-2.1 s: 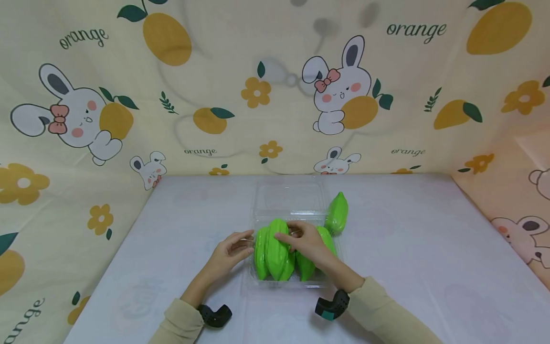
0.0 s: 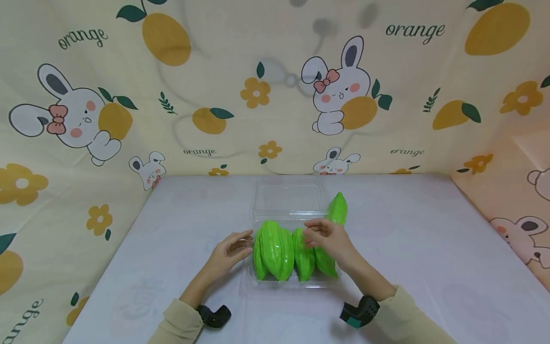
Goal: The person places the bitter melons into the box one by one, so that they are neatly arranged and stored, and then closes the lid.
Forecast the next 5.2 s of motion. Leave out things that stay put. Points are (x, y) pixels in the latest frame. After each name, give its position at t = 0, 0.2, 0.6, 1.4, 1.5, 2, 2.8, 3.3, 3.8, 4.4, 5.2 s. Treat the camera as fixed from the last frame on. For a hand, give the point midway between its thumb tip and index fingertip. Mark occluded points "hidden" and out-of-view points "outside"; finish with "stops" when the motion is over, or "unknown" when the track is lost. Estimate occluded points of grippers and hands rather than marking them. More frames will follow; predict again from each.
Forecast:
right hand: (309, 227) (314, 226) (326, 219) (346, 208) (348, 206) (353, 204) (350, 210) (347, 210) (344, 211) (346, 212) (350, 212)

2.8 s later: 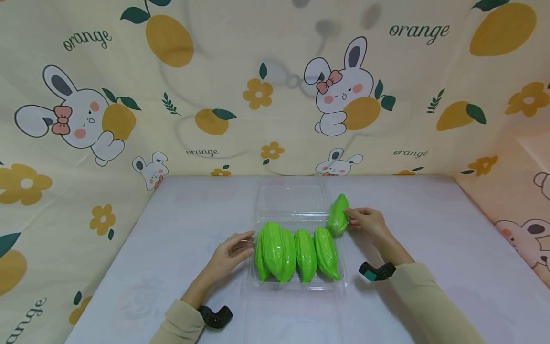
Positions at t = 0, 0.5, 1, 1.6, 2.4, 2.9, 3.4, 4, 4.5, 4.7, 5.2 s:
green bitter melon: (339, 215) (339, 215) (339, 215) (338, 215) (340, 215) (342, 216) (349, 216) (351, 216) (354, 216) (354, 217) (351, 220)
right hand: (353, 211) (349, 212) (347, 213) (348, 214) (352, 213) (355, 215) (360, 213) (363, 213) stops

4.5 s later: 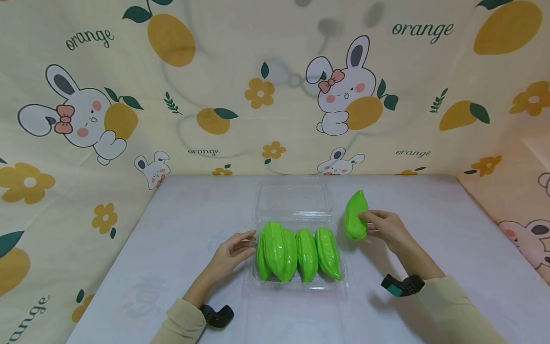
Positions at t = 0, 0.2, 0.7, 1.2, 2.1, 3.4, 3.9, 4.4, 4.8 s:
green bitter melon: (356, 216) (356, 217) (353, 220) (347, 225) (333, 233) (317, 240) (310, 243) (304, 247) (299, 249)
right hand: (367, 214) (367, 214) (365, 217) (360, 221) (346, 227) (329, 233) (322, 237) (315, 241) (311, 241)

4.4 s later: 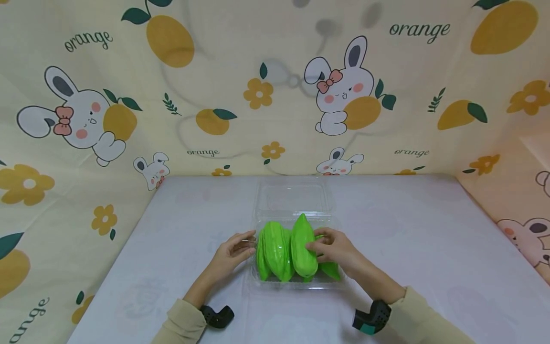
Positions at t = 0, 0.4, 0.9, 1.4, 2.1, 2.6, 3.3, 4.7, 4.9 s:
left hand: (260, 241) (260, 241) (260, 241) (261, 241) (256, 230) (255, 217) (256, 208) (262, 206) (262, 206)
right hand: (314, 240) (311, 241) (312, 240) (323, 234) (340, 219) (342, 212) (346, 207) (338, 208) (338, 207)

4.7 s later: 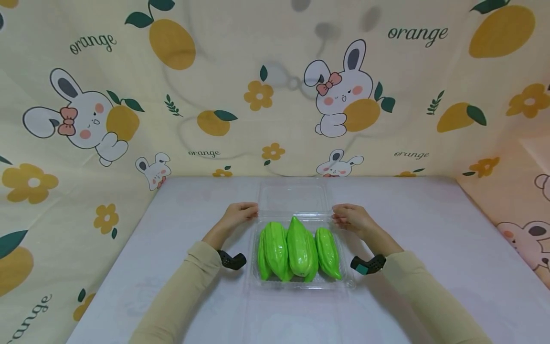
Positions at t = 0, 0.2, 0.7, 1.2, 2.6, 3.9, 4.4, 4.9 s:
clear plastic box with hinged lid: (297, 239) (296, 239) (296, 237) (296, 233) (297, 224) (297, 226) (303, 225) (306, 228)
left hand: (262, 207) (262, 207) (261, 205) (262, 205) (260, 201) (258, 190) (263, 193) (266, 198)
right hand: (337, 209) (337, 209) (338, 207) (338, 207) (341, 202) (344, 205) (348, 204) (351, 204)

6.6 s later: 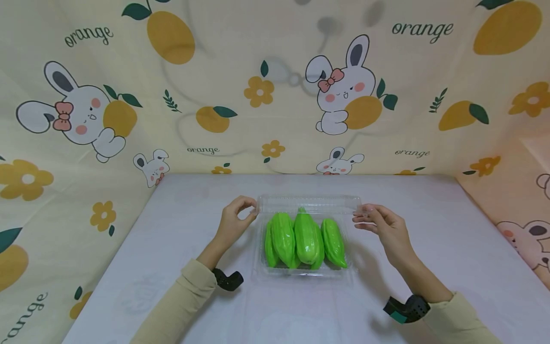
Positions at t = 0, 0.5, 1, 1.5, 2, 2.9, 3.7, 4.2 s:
left hand: (263, 209) (260, 205) (259, 205) (261, 208) (263, 215) (265, 225) (266, 231) (267, 235)
right hand: (367, 207) (366, 210) (364, 209) (364, 212) (366, 220) (365, 233) (364, 242) (364, 248)

